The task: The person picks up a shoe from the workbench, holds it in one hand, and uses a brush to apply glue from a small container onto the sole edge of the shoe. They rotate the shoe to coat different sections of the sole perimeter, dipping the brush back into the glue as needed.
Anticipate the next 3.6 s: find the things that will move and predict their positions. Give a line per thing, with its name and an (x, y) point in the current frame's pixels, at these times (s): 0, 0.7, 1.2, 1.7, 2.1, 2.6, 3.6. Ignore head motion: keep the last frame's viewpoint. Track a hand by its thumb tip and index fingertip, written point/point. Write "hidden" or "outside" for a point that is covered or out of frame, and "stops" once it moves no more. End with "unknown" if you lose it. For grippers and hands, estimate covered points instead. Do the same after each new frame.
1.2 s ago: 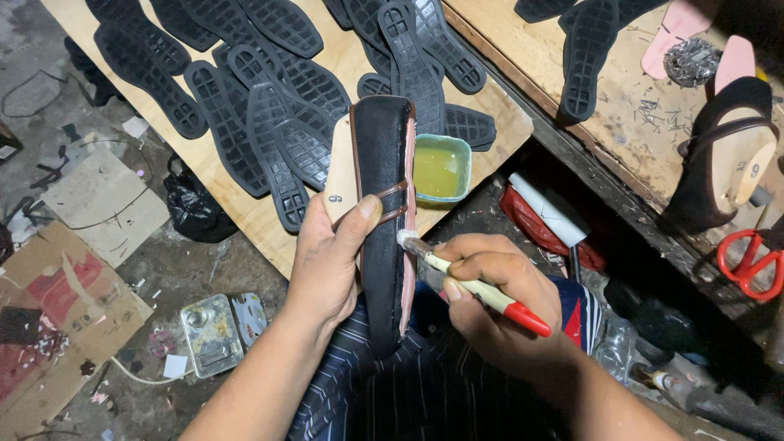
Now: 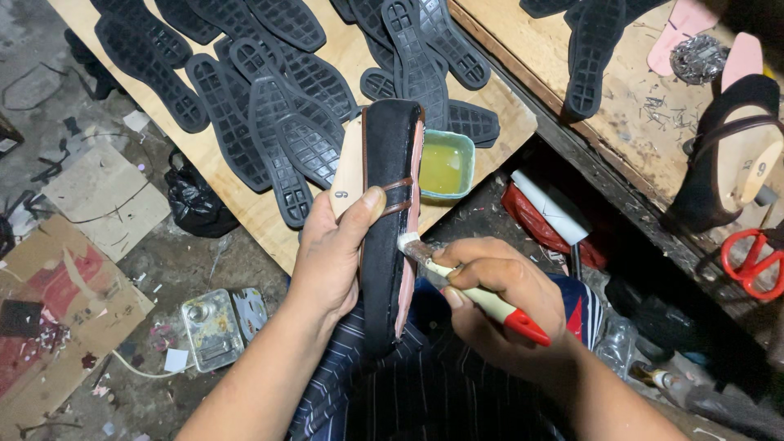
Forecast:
black shoe with pink underside and brown straps: (388, 223) (387, 232) (391, 217) (396, 198) (410, 196) (349, 210) (342, 208)
glue brush with cream and red handle: (475, 290) (547, 214) (490, 230) (471, 289) (522, 243) (586, 220) (500, 159)
left hand: (377, 190)/(397, 184) (347, 194)/(399, 183) (372, 180)/(414, 165) (377, 143)/(431, 121) (394, 170)/(398, 136) (319, 176)/(370, 148) (316, 207)/(327, 147)
right hand: (449, 291)/(459, 275) (509, 213)/(519, 194) (454, 244)/(452, 228) (433, 287)/(434, 269) (493, 242)/(492, 218) (571, 214)/(564, 197) (515, 149)/(511, 156)

